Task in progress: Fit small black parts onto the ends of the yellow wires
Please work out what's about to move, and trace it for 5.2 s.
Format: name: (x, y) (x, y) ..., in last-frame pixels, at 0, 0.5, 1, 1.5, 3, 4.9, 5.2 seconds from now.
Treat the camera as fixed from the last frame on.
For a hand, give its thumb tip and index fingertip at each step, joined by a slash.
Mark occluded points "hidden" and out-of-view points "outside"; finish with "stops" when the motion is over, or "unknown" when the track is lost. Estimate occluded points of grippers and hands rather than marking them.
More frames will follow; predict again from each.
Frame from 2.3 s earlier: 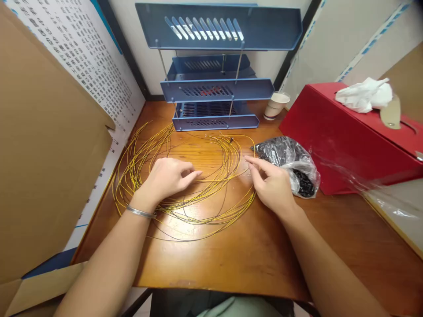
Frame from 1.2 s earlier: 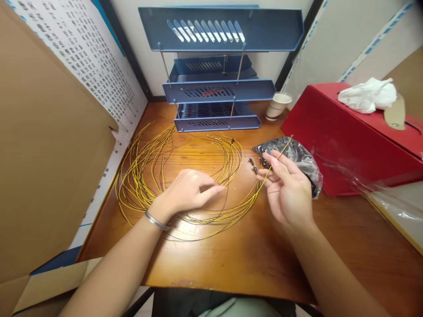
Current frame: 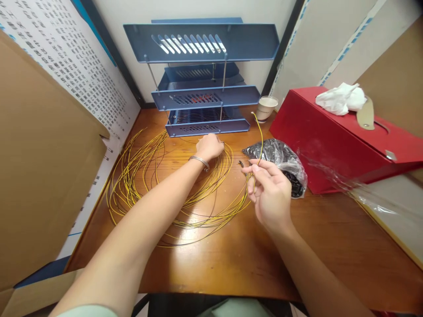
yellow and black wire pair: (258, 166) (263, 165) (269, 164) hidden hidden (296, 191) (289, 188)
yellow wire with black connector: (230, 163) (230, 164) (231, 186) (234, 193) (240, 196) (218, 215) (226, 211)
left hand: (223, 144)/(220, 146) (224, 146)/(219, 146) (246, 152)/(242, 160) (240, 171)/(237, 175) (244, 169)/(243, 172) (144, 132)/(140, 131) (165, 151)/(137, 126)
right hand: (252, 167)/(251, 163) (255, 163)/(256, 162) (260, 163)/(261, 161) unknown

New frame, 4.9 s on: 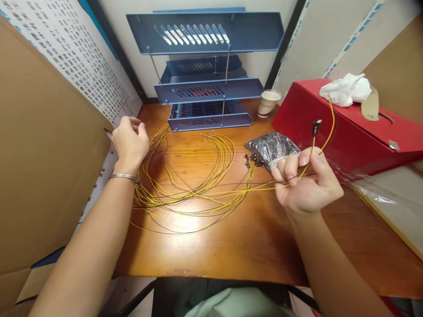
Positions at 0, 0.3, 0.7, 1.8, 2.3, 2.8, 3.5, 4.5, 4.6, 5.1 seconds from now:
yellow and black wire pair: (297, 179) (291, 177) (283, 169) (273, 187) (267, 197) (253, 218) (248, 214) (237, 241) (235, 242) (234, 238)
yellow wire with black connector: (225, 193) (229, 196) (259, 183) (251, 184) (251, 182) hidden hidden hidden hidden hidden
small black connector: hidden hidden hidden hidden hidden hidden hidden hidden (295, 162) (233, 166)
left hand: (147, 125)/(143, 124) (168, 144)/(140, 119) (251, 186)/(244, 165) (252, 178)/(241, 192) (257, 190)/(241, 212) (216, 156)/(225, 158) (216, 158)/(221, 162) (217, 160)/(222, 161) (216, 159)/(223, 164) (211, 154)/(217, 162)
right hand: (312, 150)/(304, 167) (299, 149)/(293, 161) (266, 150)/(262, 156) (286, 151)/(280, 141) (278, 155)/(276, 133) (231, 174)/(225, 172) (299, 169)/(296, 168) (293, 169)/(293, 169) (295, 161)/(297, 161) (231, 175)/(223, 159)

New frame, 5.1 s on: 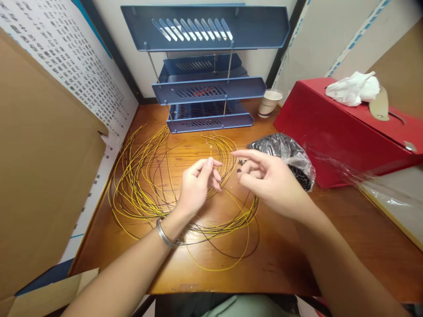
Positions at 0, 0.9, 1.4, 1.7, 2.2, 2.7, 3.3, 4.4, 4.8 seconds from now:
yellow and black wire pair: (245, 251) (243, 210) (228, 202) (226, 202) (226, 196) (234, 175) (235, 176) (241, 171) (238, 177)
small black connector: (239, 171) (246, 163) hidden hidden hidden hidden hidden (259, 163) (266, 162)
left hand: (216, 158)/(222, 166) (252, 194)/(249, 207) (233, 176)/(233, 191) (233, 173)/(233, 191) (227, 164)/(234, 175) (237, 180)/(235, 200) (238, 179)/(233, 200) (182, 171)/(175, 181) (207, 165)/(195, 189)
right hand: (238, 180)/(228, 163) (245, 160)/(234, 158) (229, 182)/(223, 180) (228, 181)/(223, 177) (227, 183)/(228, 188) (235, 173)/(232, 177) (233, 177)/(230, 180) (261, 156)/(259, 156) (269, 155)/(266, 154)

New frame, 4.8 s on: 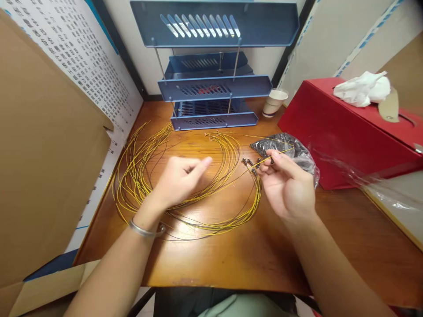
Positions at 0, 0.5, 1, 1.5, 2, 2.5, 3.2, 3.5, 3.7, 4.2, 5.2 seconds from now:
yellow and black wire pair: (241, 174) (237, 152) (229, 164) (223, 180) (228, 177) (231, 174) (238, 170) (233, 174) (234, 175) (242, 198) (247, 241)
small black connector: (270, 160) (263, 161) (256, 168) hidden hidden hidden hidden hidden hidden (212, 167) (201, 176)
left hand: (210, 162)/(198, 186) (188, 144)/(199, 141) (183, 142)/(191, 145) (147, 131)/(160, 140) (224, 179)/(223, 184) (224, 181)/(234, 170) (233, 182)/(231, 173) (236, 185)/(230, 182) (233, 183)/(231, 183) (215, 163)/(213, 172) (227, 170)/(231, 164)
right hand: (273, 154)/(271, 153) (268, 157)/(262, 157) (257, 162)/(254, 163) (273, 152)/(291, 148) (227, 182)/(224, 178) (230, 176)/(228, 176) (235, 167)/(236, 172) (230, 174)/(231, 177) (232, 172)/(234, 178) (239, 168)/(243, 168) (234, 178)/(227, 178)

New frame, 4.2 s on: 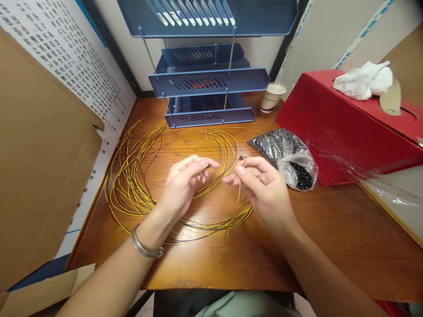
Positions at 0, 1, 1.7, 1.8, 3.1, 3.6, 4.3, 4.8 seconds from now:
yellow and black wire pair: (239, 198) (244, 244) (243, 248) stops
small black connector: (207, 166) (196, 176) hidden hidden (198, 173) (196, 174) (196, 173) (201, 177)
left hand: (210, 162)/(207, 172) (222, 170)/(227, 162) (120, 78)/(133, 85) (132, 87)/(137, 87) (228, 169)/(225, 175) (224, 168)/(227, 169) (226, 169)/(223, 174) (225, 169)/(222, 176)
right hand: (235, 167)/(239, 167) (230, 177)/(223, 178) (225, 182)/(222, 184) (225, 180)/(222, 182) (229, 178)/(228, 179) stops

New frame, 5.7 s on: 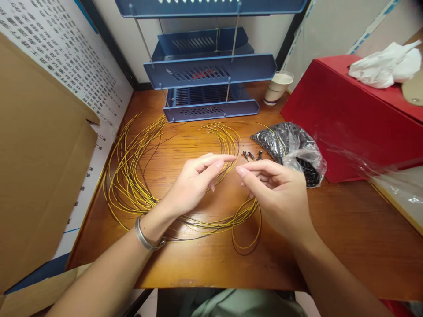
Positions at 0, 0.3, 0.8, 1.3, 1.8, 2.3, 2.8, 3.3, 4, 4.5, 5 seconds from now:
yellow and black wire pair: (247, 248) (247, 248) (247, 249) (246, 249) (241, 251) (241, 251) (240, 250) (240, 255) (249, 241) (249, 247) (248, 256)
small black connector: (217, 168) (220, 167) (219, 166) (224, 166) (225, 169) (225, 170) (227, 171) (227, 171) (225, 167) (231, 174) (229, 173)
left hand: (227, 162)/(238, 160) (232, 170)/(226, 164) (231, 170)/(235, 160) (230, 171)/(229, 167) (228, 173)/(231, 170) (229, 173)/(231, 170) (230, 174)/(232, 172) (230, 174)/(230, 169) (227, 171)/(228, 166) (231, 178)/(234, 173) (233, 178)/(230, 171)
right hand: (238, 171)/(236, 174) (238, 171)/(237, 175) (239, 171)/(237, 174) (237, 172)/(235, 175) (241, 174)/(238, 178) (241, 175)/(239, 179) (241, 175)/(239, 179) (240, 175)/(238, 178) (246, 160)/(244, 163) (251, 168)/(245, 168) (242, 177)/(242, 175)

